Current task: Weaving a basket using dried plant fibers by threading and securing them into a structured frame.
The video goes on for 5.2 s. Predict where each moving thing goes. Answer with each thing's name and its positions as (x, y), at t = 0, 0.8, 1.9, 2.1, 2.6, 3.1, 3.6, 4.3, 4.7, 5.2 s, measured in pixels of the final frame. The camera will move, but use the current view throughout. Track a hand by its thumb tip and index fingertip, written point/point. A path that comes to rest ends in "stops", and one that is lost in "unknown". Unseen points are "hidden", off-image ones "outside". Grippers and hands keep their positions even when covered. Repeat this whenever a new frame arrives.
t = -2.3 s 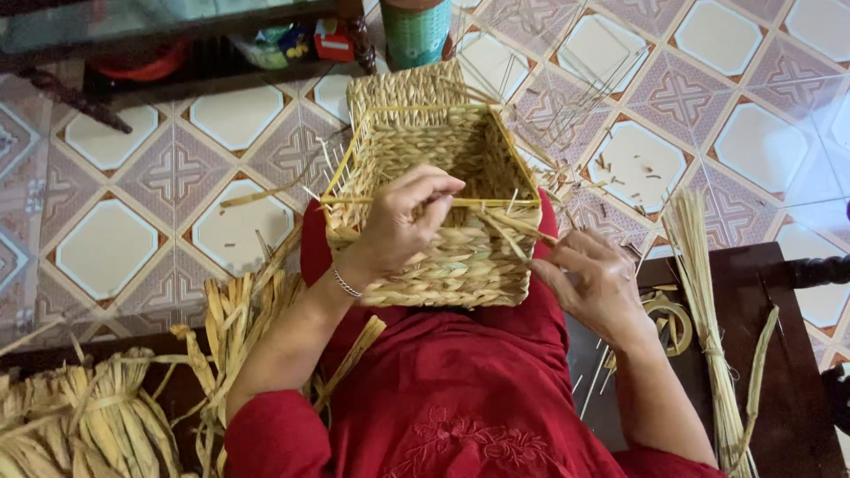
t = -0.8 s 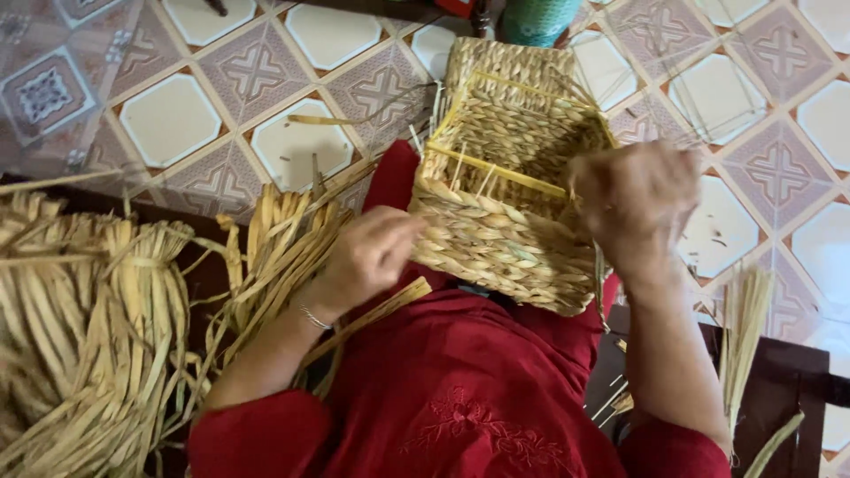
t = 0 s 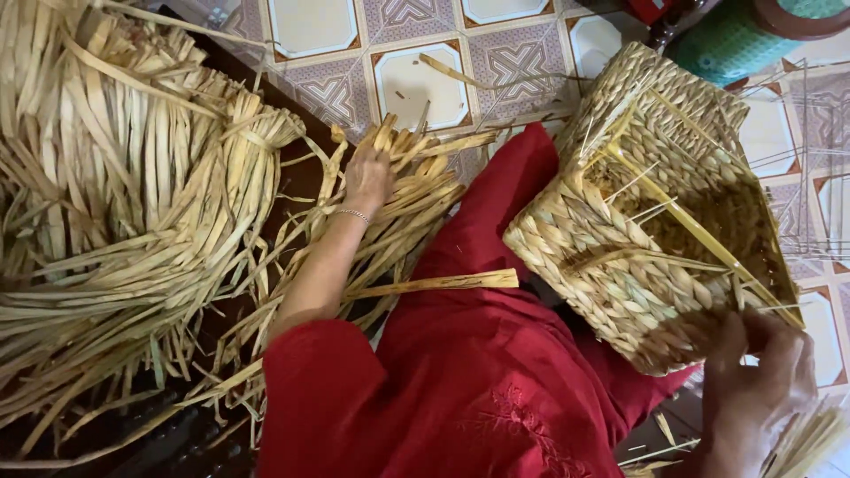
woven square basket: (657, 226) (651, 240) (651, 240) (651, 240) (662, 250) (668, 250) (680, 255) (699, 249) (705, 252) (735, 260)
long golden dried fiber strand: hidden (375, 220) (586, 297) (638, 354) (614, 376) (608, 351) (593, 349) (697, 333) (710, 331) (730, 334)
left hand: (386, 175)/(383, 162) (405, 188)/(404, 186) (600, 294)/(603, 292) (657, 375)/(656, 369) (758, 294)/(766, 289) (737, 282)/(732, 304) (720, 303)/(725, 313) (690, 148)/(687, 136) (702, 257)/(690, 260) (663, 275)/(689, 271)
right hand: (734, 340)/(745, 345) (773, 348)/(774, 349) outside outside/(772, 460) (782, 367)/(817, 353) (741, 343)/(773, 315) (727, 319)/(753, 316) (704, 354)/(736, 336) (737, 339)/(753, 330) (736, 349)/(763, 354)

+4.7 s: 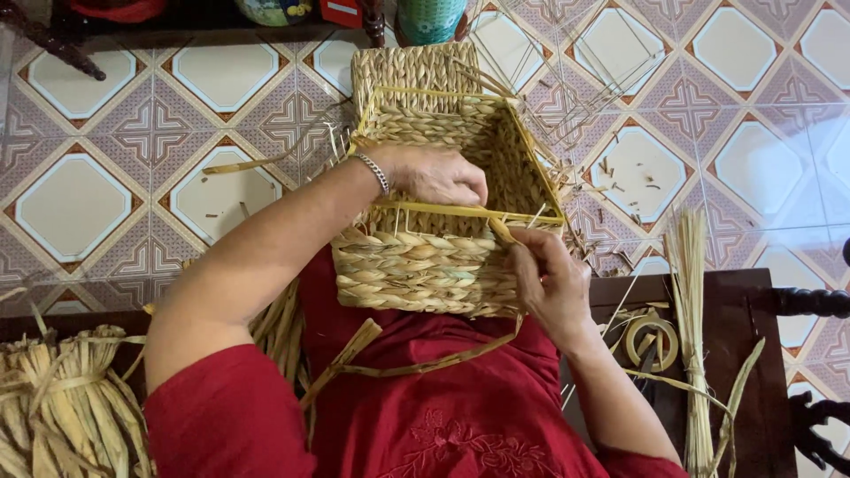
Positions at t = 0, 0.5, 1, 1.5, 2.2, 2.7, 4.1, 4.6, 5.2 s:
woven square basket: (446, 203) (457, 202) (500, 199) (511, 198) (478, 215) (490, 221) (488, 218) (480, 215) (453, 210)
long golden dried fiber strand: (510, 246) (515, 243) (516, 257) (521, 260) (511, 265) (522, 265) (559, 264) (553, 271) (534, 273)
left hand: (468, 194)/(470, 196) (445, 236)/(464, 214) (484, 244)/(482, 241) (490, 284)/(499, 253) (507, 244)/(504, 239) (506, 249)/(524, 233) (543, 263)/(550, 241) (532, 239)/(527, 236) (519, 219)/(522, 217)
right hand: (518, 246)/(520, 231) (521, 254)/(534, 246) (518, 278)/(534, 261) (518, 268)/(541, 231) (513, 264)/(521, 245) (562, 259)/(587, 242) (573, 245)/(583, 237) (562, 244)/(583, 254) (555, 298)/(567, 279)

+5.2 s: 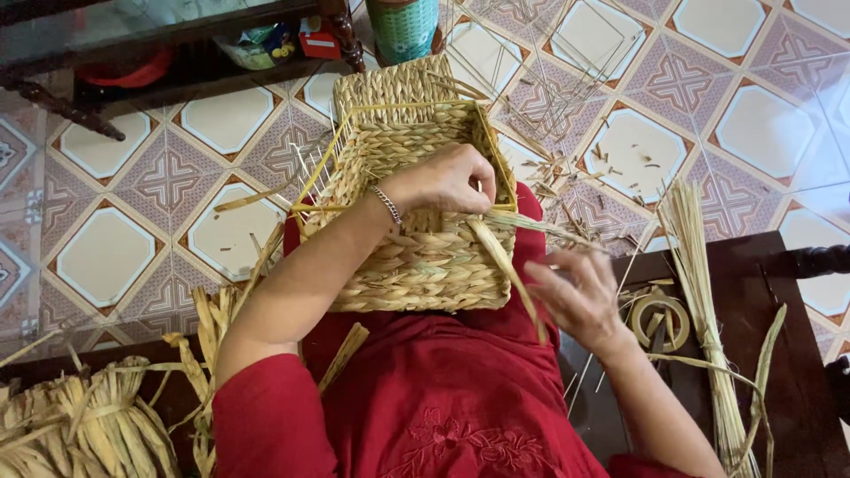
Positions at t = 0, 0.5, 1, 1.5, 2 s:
woven square basket: (408, 206) (415, 206) (419, 202) (424, 199) (428, 201)
long golden dried fiber strand: (502, 259) (506, 252) (491, 245) (493, 246) (513, 240)
left hand: (479, 208)/(484, 207) (490, 218)/(493, 213) (494, 224)/(502, 216) (490, 209)/(507, 212) (491, 185)/(494, 190)
right hand: (528, 282)/(534, 260) (534, 262)/(536, 248) (516, 249)/(514, 209) (512, 258)/(511, 213) (544, 222)/(542, 206)

